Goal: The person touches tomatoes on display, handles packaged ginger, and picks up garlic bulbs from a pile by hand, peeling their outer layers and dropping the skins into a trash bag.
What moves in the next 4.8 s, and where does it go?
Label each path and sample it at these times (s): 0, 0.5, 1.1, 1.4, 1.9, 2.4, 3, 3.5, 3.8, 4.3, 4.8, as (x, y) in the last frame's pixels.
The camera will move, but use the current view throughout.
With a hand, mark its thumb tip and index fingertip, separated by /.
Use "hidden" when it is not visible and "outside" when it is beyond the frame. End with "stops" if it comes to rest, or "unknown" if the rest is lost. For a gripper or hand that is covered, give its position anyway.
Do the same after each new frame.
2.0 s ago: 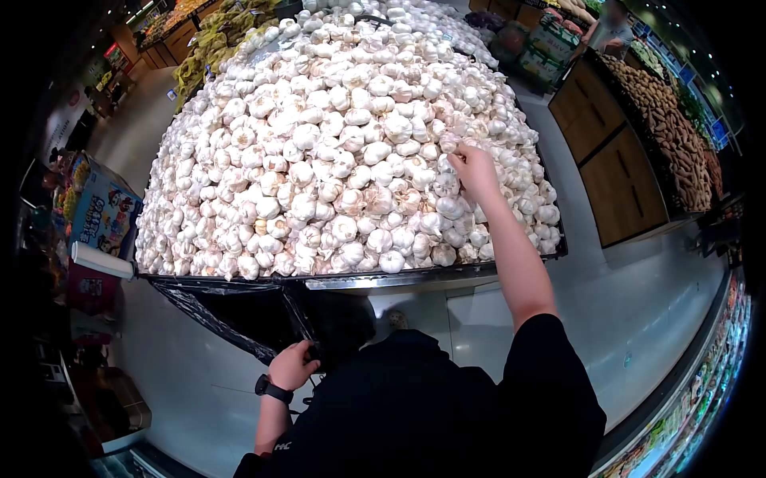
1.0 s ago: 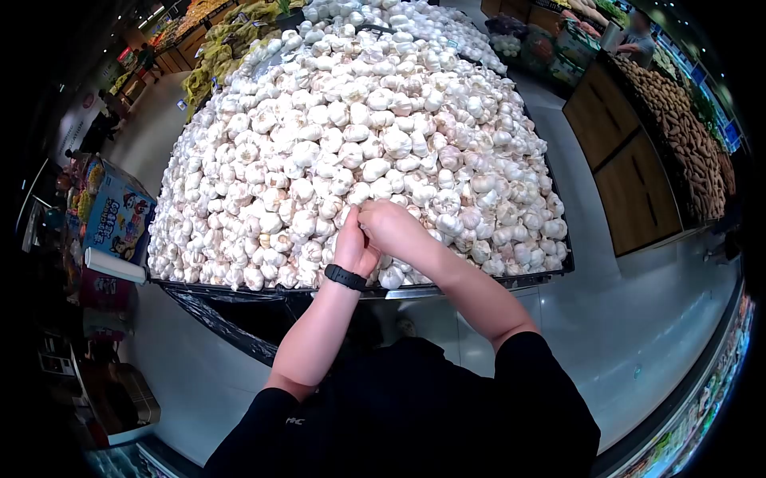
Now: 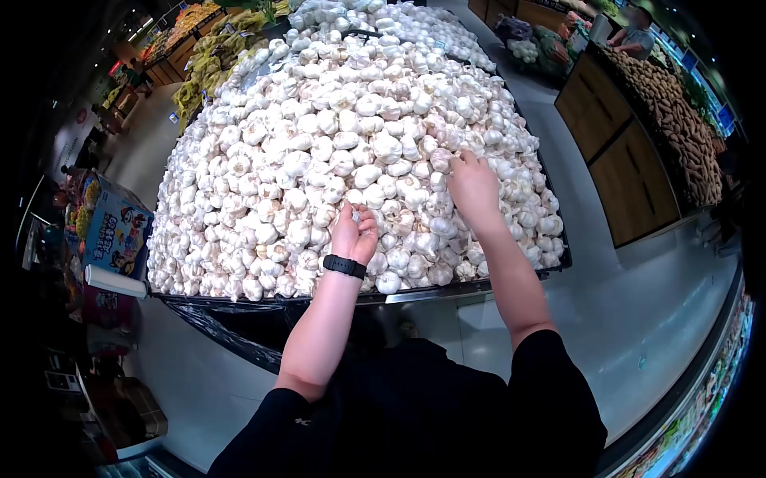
handful of papery garlic skins: (357, 217) (357, 226) (383, 227) (399, 202) (438, 188) (449, 181) (449, 157) (423, 179) (424, 178) (429, 183) (431, 161)
left hand: (345, 201)/(355, 204) (346, 209)/(355, 215) (368, 199)/(385, 202) (382, 182)/(393, 185) (424, 172)/(434, 174) (435, 164)/(444, 166) (429, 152)/(449, 151) (405, 160)/(419, 166) (407, 162)/(421, 167) (411, 167)/(424, 172) (410, 150)/(432, 146)
right hand: (447, 177)/(449, 165) (455, 186)/(454, 187) (396, 235)/(392, 227) (497, 157)/(500, 153) (493, 166)/(493, 160) (490, 167)/(488, 165) (464, 171)/(460, 166) (530, 135)/(529, 131) (516, 164)/(520, 158) (510, 159)/(514, 156) (443, 162)/(443, 157)

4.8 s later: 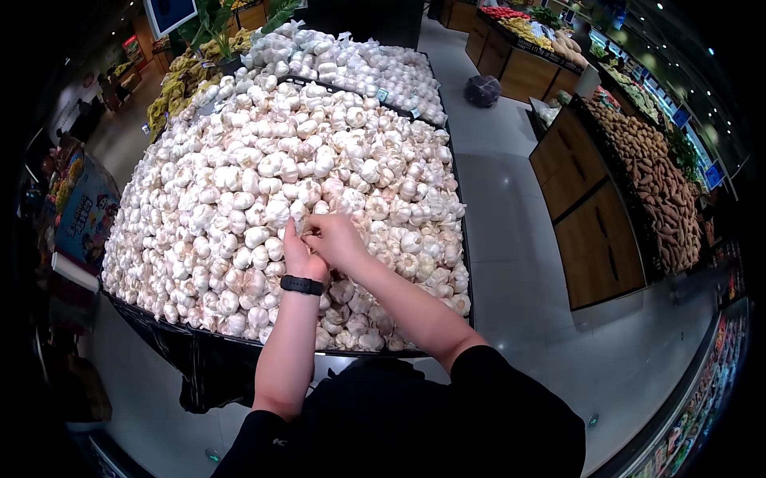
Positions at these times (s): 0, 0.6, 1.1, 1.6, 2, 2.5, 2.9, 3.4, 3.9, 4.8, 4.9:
handful of papery garlic skins: (305, 234) (295, 241) (305, 242) (300, 244) (301, 247) (300, 251) (229, 298) hidden hidden hidden hidden
left hand: (291, 218)/(316, 216) (286, 225)/(296, 227) (296, 225)/(307, 225) (294, 228)/(298, 227) (294, 233)/(296, 228) (292, 236)/(293, 232) (218, 279)/(221, 272) (177, 355)/(177, 357) (183, 331)/(186, 335) (357, 281)/(365, 285) (368, 286)/(375, 291)
right hand: (310, 238)/(313, 233) (406, 200)/(409, 196) (431, 232)/(438, 230) (427, 224)/(428, 222) (347, 246)/(348, 225) (342, 246)/(348, 227) (341, 255)/(344, 237) (334, 268)/(331, 256) (335, 269)/(334, 267) (432, 227)/(431, 217) (447, 206)/(450, 196)

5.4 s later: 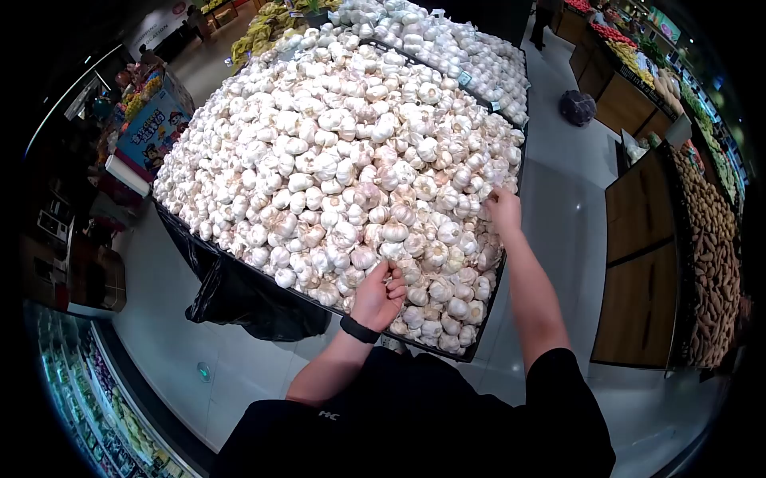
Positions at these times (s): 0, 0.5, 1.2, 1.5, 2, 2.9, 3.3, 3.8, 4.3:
handful of papery garlic skins: hidden (398, 232) (366, 258) (390, 233) (367, 194) (372, 198) (379, 208) (395, 181) (398, 189)
left hand: (387, 261)/(392, 266) (395, 215)/(406, 220) (359, 242)/(365, 245) (383, 215)/(391, 220) (349, 188)/(370, 179) (358, 189)/(377, 183) (367, 190)/(377, 197) (381, 170)/(401, 167) (384, 172)/(397, 172)
right hand: (489, 201)/(491, 197) (407, 226)/(402, 218) (442, 113)/(443, 106) (409, 142)/(405, 134) (375, 204)/(368, 195) (378, 208)/(372, 202) (440, 131)/(440, 118) (406, 180)/(403, 176) (453, 123)/(453, 123)

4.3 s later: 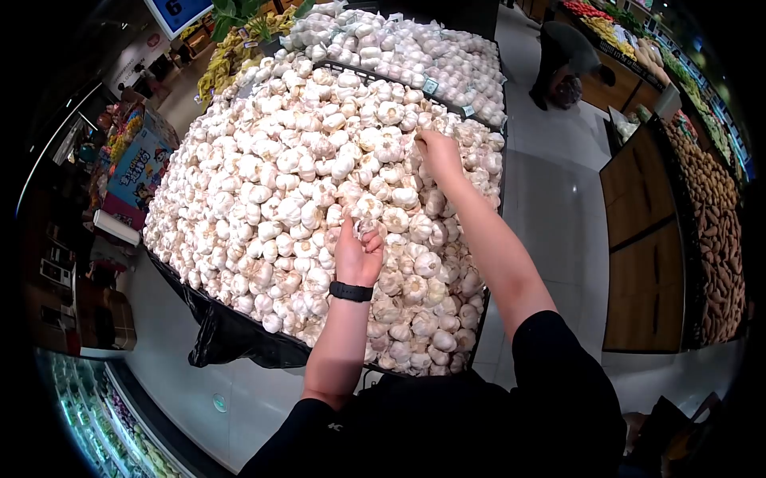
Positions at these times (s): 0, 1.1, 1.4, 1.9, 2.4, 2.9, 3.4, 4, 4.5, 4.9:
handful of papery garlic skins: (363, 231) (383, 241) (388, 241) (385, 219) (371, 231) (376, 236) (370, 222) (366, 237) (363, 249) (348, 270)
left hand: (345, 215)/(359, 212) (368, 226)/(377, 231) (374, 226)/(382, 233) (376, 211)/(394, 204) (356, 214)/(365, 220) (364, 217)/(373, 225) (355, 207)/(372, 207) (349, 219)/(360, 225) (350, 230)/(359, 237) (335, 248)/(345, 256)
right hand: (417, 144)/(418, 143) (474, 152)/(478, 148) (477, 145)/(479, 144) (394, 232)/(391, 225) (441, 155)/(432, 147) (434, 155)/(434, 157) (382, 213)/(377, 207) (461, 151)/(460, 135) (461, 153)/(458, 147) (458, 155)/(456, 150)

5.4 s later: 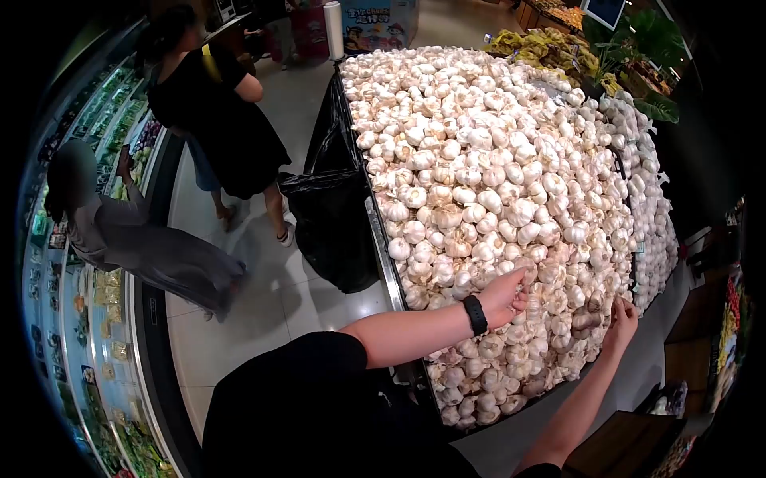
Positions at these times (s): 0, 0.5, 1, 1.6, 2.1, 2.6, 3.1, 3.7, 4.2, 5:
black plastic trash bag: (332, 206) (332, 206) (332, 206) (332, 206) (311, 140) (313, 120) (315, 105) (331, 91) (331, 96) (326, 105)
handful of papery garlic skins: (517, 290) hidden hidden (317, 169) (324, 154) stops
left hand: (524, 271)/(523, 279) (388, 222)/(401, 227) (300, 158)/(304, 159) (327, 178)/(322, 178) (270, 177)/(264, 174) (301, 139)/(302, 140) (316, 124)/(319, 125) (341, 119)/(345, 121) (344, 121)/(349, 123) (336, 125)/(341, 126)
right hand: (618, 299)/(618, 303) (370, 250)/(369, 243) (282, 162)/(283, 160) (338, 123)/(343, 121) (413, 74)/(417, 69) (420, 77)/(423, 79) (430, 63)/(431, 63) (563, 107)/(570, 104) (535, 76)/(537, 74) (557, 100)/(563, 99)

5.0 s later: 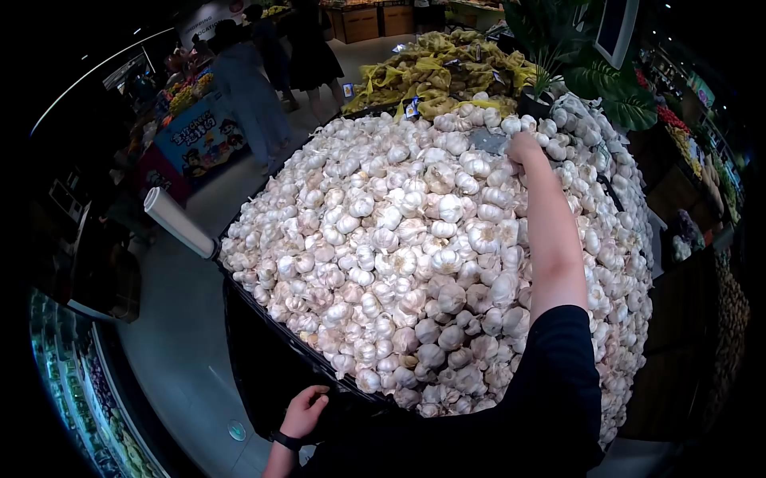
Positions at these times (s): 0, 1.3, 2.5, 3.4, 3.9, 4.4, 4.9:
black plastic trash bag: (275, 364) (284, 373) (351, 420) stops
left hand: (327, 398)/(328, 390) (338, 440)/(331, 422) unknown
right hand: (511, 148)/(513, 139) (295, 278)/(297, 265) outside outside (658, 388)/(658, 381) (629, 386)/(626, 382) (631, 387)/(629, 388)

